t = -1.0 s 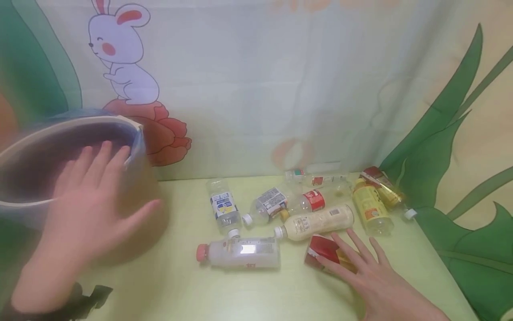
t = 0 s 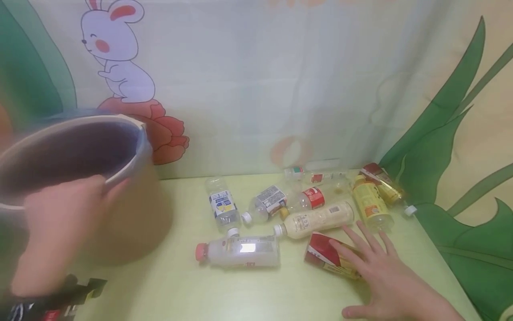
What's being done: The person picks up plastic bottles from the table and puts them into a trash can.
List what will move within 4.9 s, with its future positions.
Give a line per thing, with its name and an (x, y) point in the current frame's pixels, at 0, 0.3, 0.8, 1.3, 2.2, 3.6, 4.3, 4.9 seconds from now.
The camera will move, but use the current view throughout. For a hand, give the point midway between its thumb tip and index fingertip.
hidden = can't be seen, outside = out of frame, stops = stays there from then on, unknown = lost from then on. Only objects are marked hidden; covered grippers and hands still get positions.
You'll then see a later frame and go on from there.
brown trash can with blue liner: (90, 185) (115, 182) (151, 185) (163, 185) (163, 182) (195, 179) (196, 178) (195, 175)
red and gold can: (332, 255) (332, 255) (332, 255) (332, 255) (332, 255) (332, 255) (331, 271) (312, 271)
left hand: (125, 193) (148, 192) (176, 197) (184, 200) (183, 199) (207, 200) (207, 199) (198, 196)

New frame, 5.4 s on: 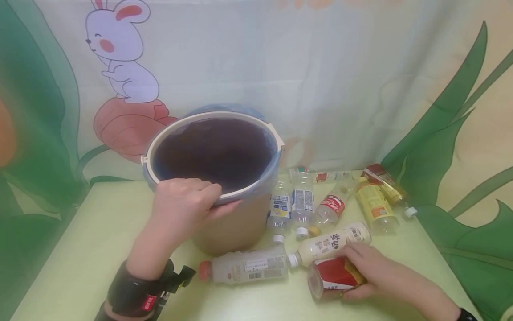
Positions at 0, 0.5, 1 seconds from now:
red and gold can: (337, 277) (338, 204) (314, 120)
right hand: (322, 264) (327, 200) (305, 128)

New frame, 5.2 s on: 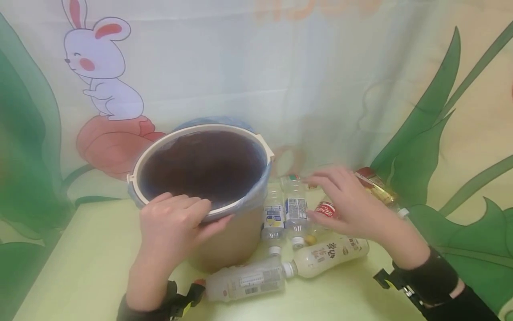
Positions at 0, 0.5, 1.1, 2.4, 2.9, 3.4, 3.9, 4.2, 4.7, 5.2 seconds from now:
cream milk tea bottle: (329, 256) (329, 256) (322, 259) (329, 267) (337, 266) (345, 260) (359, 244) (362, 223) (354, 189) (324, 145)
right hand: (295, 192) (311, 229) (304, 243) (311, 253) (320, 253) (327, 248) (340, 234) (345, 218) (339, 189) (313, 153)

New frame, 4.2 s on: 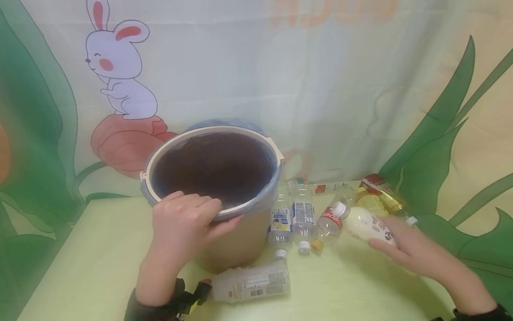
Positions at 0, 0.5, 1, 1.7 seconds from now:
cream milk tea bottle: (370, 229) (364, 194) (335, 149) (244, 124)
right hand: (352, 224) (347, 194) (322, 157) (245, 133)

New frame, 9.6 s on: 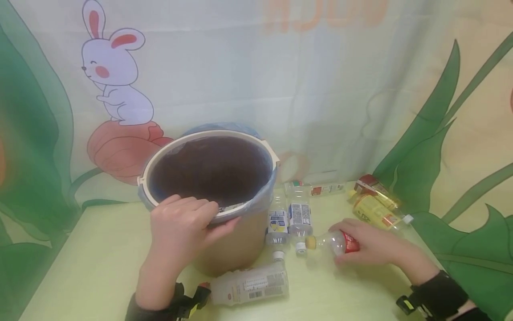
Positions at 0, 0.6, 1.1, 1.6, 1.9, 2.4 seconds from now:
clear cola bottle with red label and yellow cap: (346, 243) (347, 229) (345, 207) (324, 176) (301, 154) (270, 134)
right hand: (318, 237) (322, 223) (320, 202) (299, 176) (279, 156) (250, 141)

